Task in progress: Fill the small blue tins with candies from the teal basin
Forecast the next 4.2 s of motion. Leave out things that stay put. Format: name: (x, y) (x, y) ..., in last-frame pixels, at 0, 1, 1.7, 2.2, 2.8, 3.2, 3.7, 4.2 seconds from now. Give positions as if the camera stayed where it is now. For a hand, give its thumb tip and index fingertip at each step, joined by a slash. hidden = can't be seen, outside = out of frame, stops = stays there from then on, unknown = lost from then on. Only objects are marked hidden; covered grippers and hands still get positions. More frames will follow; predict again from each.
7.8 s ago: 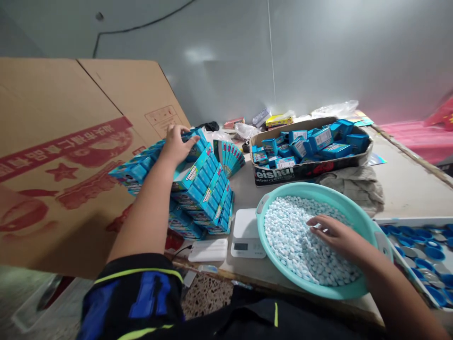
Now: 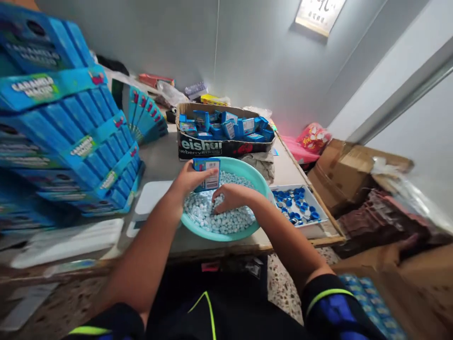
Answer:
small blue candy tin: (206, 175) (219, 180) (204, 167) (208, 167) (214, 173) (217, 175) (211, 176) (213, 172)
handful of white and blue candies: hidden hidden hidden (223, 189) (235, 170) (234, 156) (226, 160) (224, 160)
left hand: (219, 170)/(208, 165) (224, 200)/(221, 162) (211, 175)/(204, 161) (214, 175)/(209, 162) (217, 180)/(217, 170) stops
right hand: (215, 214)/(214, 206) (218, 169)/(212, 179) (210, 218)/(209, 192) (218, 198)/(216, 190) (232, 159)/(234, 161) (234, 140)/(236, 147) (227, 142)/(229, 148) (223, 145)/(226, 151)

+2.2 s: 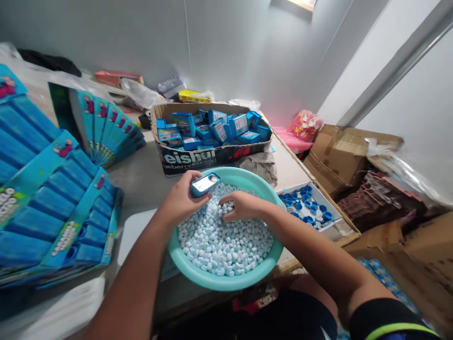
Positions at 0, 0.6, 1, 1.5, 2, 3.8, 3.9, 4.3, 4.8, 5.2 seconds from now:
small blue candy tin: (205, 186) (213, 194) (218, 195) (210, 197) (212, 192) hidden (210, 186) (212, 193) (208, 199) (209, 193)
handful of white and blue candies: (226, 208) (241, 189) (235, 169) (226, 176) (224, 177) hidden (231, 171) (227, 178) (221, 186) (221, 178)
left hand: (213, 196)/(204, 179) (219, 204)/(216, 188) (219, 208)/(217, 189) (216, 205)/(212, 190) (220, 205)/(215, 187) unknown
right hand: (223, 221)/(217, 211) (235, 176)/(238, 177) (233, 150)/(236, 157) (225, 154)/(227, 159) (221, 158)/(225, 165) (267, 134)/(246, 148) (248, 135)/(232, 156) (233, 146)/(222, 159) (227, 149)/(222, 170) (228, 148)/(222, 169)

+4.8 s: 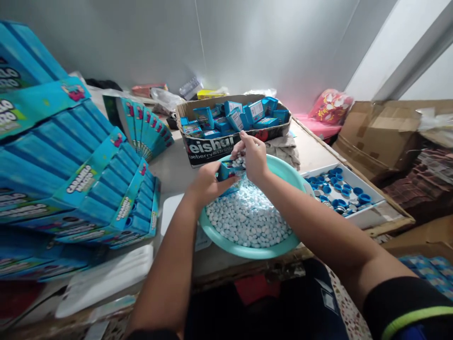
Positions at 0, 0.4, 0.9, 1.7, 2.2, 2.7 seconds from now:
handful of white and blue candies: (239, 161) (238, 154) (238, 150) hidden hidden hidden
right hand: (241, 123)/(239, 147) (243, 122)/(238, 146) (243, 121)/(236, 142) (234, 122)/(224, 132) (226, 131)/(220, 138) (212, 151)/(220, 158)

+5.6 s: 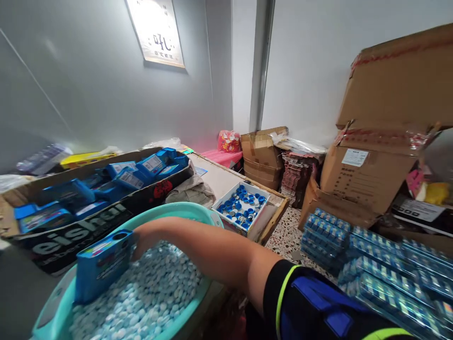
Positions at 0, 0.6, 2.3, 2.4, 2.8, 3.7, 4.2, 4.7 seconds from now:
small blue candy tin: (104, 265) hidden (102, 269) (98, 268) (103, 268) (116, 268) (119, 265) (123, 265)
handful of white and blue candies: hidden hidden hidden hidden hidden hidden (136, 221) (134, 230)

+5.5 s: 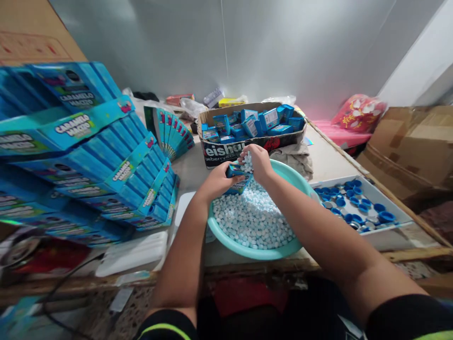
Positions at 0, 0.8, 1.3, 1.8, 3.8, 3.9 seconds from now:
small blue candy tin: (237, 178) (229, 170) (230, 175) (231, 175) (223, 164) (222, 163)
handful of white and blue candies: (246, 162) (237, 158) hidden hidden hidden hidden
left hand: (246, 178)/(240, 169) (238, 165)/(230, 157) (239, 172)/(235, 164) (241, 172)/(235, 164) (220, 156)/(216, 148) (222, 157)/(217, 149)
right hand: (244, 150)/(246, 151) (242, 147)/(241, 156) (224, 161)/(233, 170) (235, 160)/(235, 163) (235, 189)/(241, 180) unknown

